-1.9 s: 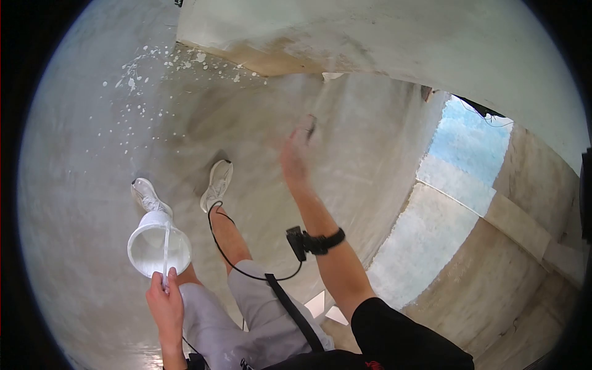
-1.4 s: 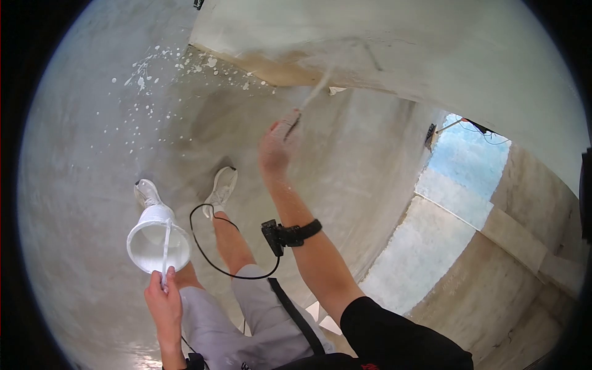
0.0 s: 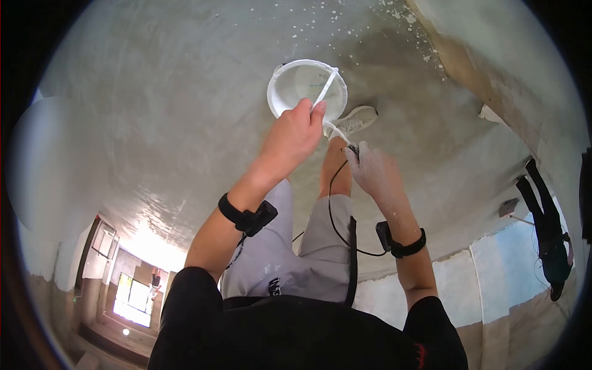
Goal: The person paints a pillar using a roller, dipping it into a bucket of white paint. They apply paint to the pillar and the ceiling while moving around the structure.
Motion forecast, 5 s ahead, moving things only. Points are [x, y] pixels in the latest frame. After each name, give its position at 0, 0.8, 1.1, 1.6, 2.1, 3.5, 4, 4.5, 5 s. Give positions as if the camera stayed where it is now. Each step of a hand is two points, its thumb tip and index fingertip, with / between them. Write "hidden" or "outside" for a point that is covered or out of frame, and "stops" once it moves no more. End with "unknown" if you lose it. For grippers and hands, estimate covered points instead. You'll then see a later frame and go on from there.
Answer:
white paint bucket: [307, 93] [294, 87] [294, 81] [299, 77] [300, 71] [327, 81] [331, 83] [333, 80] [327, 69]
paint roller: [337, 132] [328, 123] [328, 118] [333, 136] [328, 143] [396, 98] [482, 101] [503, 101] [478, 78]
left hand: [320, 104]/[309, 119] [317, 102]/[305, 114] [317, 101]/[305, 111] [324, 96]/[308, 106] [319, 81]/[303, 98] [324, 88]/[316, 102] [322, 88]/[313, 106] [324, 86]/[314, 104] [319, 81]/[307, 98]
right hand: [350, 154]/[363, 159] [339, 139]/[354, 146] [338, 136]/[354, 142] [346, 162]/[359, 168] [355, 178]/[362, 183] [403, 149]/[401, 156] [463, 117]/[447, 121] [480, 107]/[465, 107] [460, 87]/[445, 91]

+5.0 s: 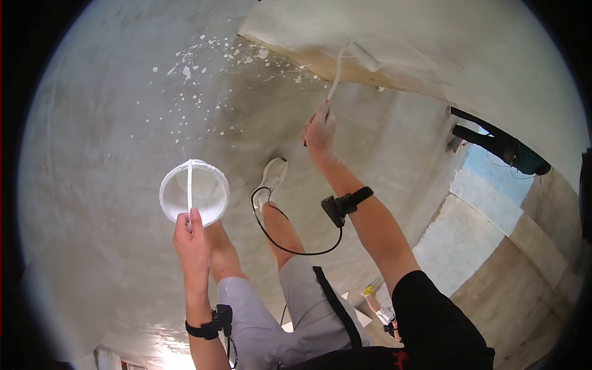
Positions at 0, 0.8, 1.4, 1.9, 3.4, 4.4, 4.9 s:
white paint bucket: [194, 192] [192, 197] [202, 195] [200, 193] [213, 188] [191, 199] [180, 199]
paint roller: [338, 77] [386, 99] [417, 137] [322, 83] [361, 98] [366, 85] [409, 90]
left hand: [193, 210]/[197, 227] [198, 207]/[198, 224] [209, 206]/[207, 223] [207, 205]/[205, 222] [222, 199]/[217, 217] [202, 207]/[203, 223] [194, 208]/[194, 226]
right hand: [325, 101]/[314, 117] [387, 121]/[367, 136] [421, 144]/[398, 159] [321, 95]/[315, 112] [361, 115]/[351, 132] [375, 106]/[362, 123] [413, 131]/[388, 152]

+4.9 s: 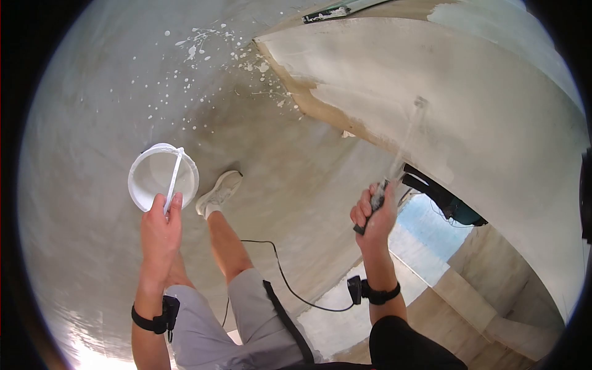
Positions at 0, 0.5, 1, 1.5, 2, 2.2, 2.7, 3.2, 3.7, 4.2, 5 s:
white paint bucket: [163, 179] [151, 175] [152, 178] [176, 171] [189, 161] [184, 165] [184, 165] [181, 147] [180, 165] [205, 169] [199, 199]
paint roller: [403, 153] [301, 96] [281, 92] [364, 155] [285, 97] [269, 91] [312, 109] [295, 110] [308, 116] [382, 166] [409, 199]
left hand: [176, 194]/[167, 214] [164, 193]/[156, 210] [162, 196]/[157, 213] [189, 190]/[180, 205] [206, 183]/[196, 195] [199, 183]/[190, 195] [201, 179]/[192, 195] [192, 164]/[183, 180] [192, 176]/[183, 191] [215, 185]/[201, 199] [208, 214]/[193, 226]
right hand: [396, 182]/[373, 192] [298, 109]/[285, 121] [277, 103]/[269, 113] [363, 165]/[345, 174] [274, 112]/[269, 118] [261, 100]/[255, 105] [309, 121]/[296, 131] [290, 121]/[279, 134] [304, 128]/[292, 138] [377, 187]/[360, 195] [398, 208]/[381, 213]

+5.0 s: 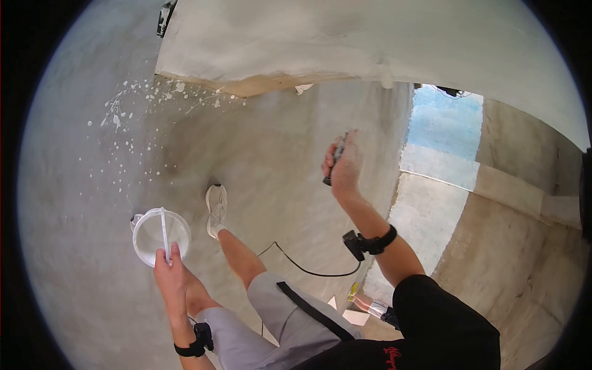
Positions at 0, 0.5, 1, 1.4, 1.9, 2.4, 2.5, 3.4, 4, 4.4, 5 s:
white paint bucket: [161, 237] [165, 235] [163, 233] [157, 241] [154, 240] [149, 242] [148, 243] [155, 242] [157, 238] [156, 237] [160, 232]
paint roller: [361, 116] [327, 110] [308, 100] [264, 84] [266, 83] [278, 92] [300, 100] [252, 95] [338, 117] [276, 105] [337, 118]
right hand: [353, 133]/[336, 150] [327, 123]/[309, 142] [304, 117]/[288, 137] [262, 113]/[254, 134] [261, 101]/[248, 129] [279, 103]/[262, 127] [309, 105]/[291, 131] [255, 109]/[250, 130] [339, 128]/[325, 148] [277, 120]/[271, 139] [333, 130]/[318, 146]

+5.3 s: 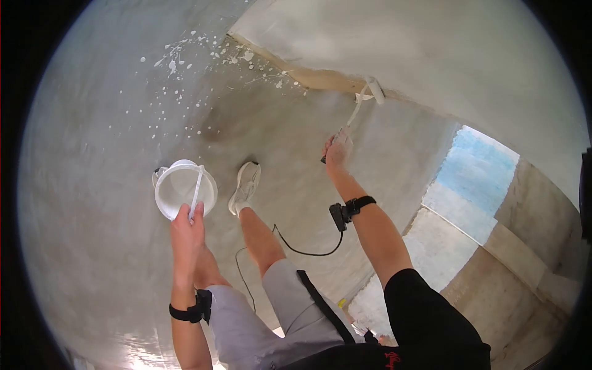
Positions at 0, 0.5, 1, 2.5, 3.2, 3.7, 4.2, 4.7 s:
white paint bucket: [185, 191] [175, 196] [177, 190] [186, 184] [190, 185] [192, 188] [201, 181] [202, 189]
paint roller: [356, 111] [415, 144] [327, 100] [363, 121] [334, 109] [407, 141] [349, 117] [438, 146]
left hand: [200, 204]/[191, 221] [184, 204]/[178, 221] [187, 201]/[181, 218] [201, 198]/[195, 214] [205, 199]/[199, 213] [208, 203]/[202, 216] [214, 195]/[207, 208] [218, 202]/[209, 214]
right hand: [349, 127]/[336, 140] [384, 150]/[388, 163] [308, 120]/[313, 127] [364, 131]/[349, 141] [331, 121]/[321, 133] [400, 150]/[382, 157] [348, 128]/[337, 139] [428, 161]/[409, 168]

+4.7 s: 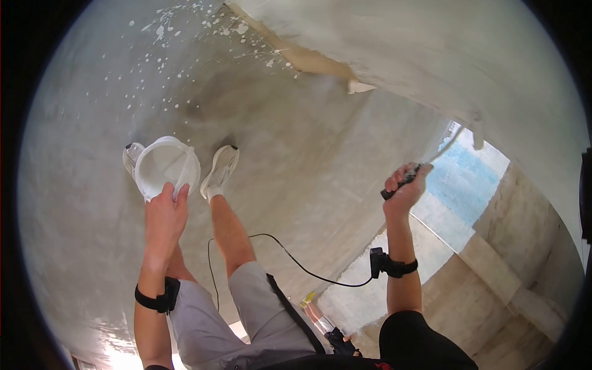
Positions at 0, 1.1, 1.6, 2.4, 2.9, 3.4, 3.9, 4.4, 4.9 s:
white paint bucket: [167, 170] [153, 173] [125, 139] [121, 131] [129, 131] [128, 127] [133, 133] [145, 125] [145, 132]
paint roller: [443, 151] [290, 62] [247, 42] [271, 56] [255, 54] [294, 62] [291, 72] [334, 88] [295, 74]
left hand: [183, 186]/[173, 200] [166, 189]/[157, 202] [136, 164]/[128, 181] [127, 151]/[120, 168] [135, 154]/[126, 171] [133, 151]/[124, 168] [140, 154]/[132, 169] [150, 150]/[140, 166] [152, 151]/[143, 167]
right hand: [431, 165]/[408, 170] [290, 80]/[273, 95] [248, 52]/[233, 65] [266, 68]/[253, 79] [252, 64]/[244, 73] [287, 81]/[274, 90] [287, 87]/[277, 97] [335, 106]/[321, 120] [295, 90]/[286, 100]

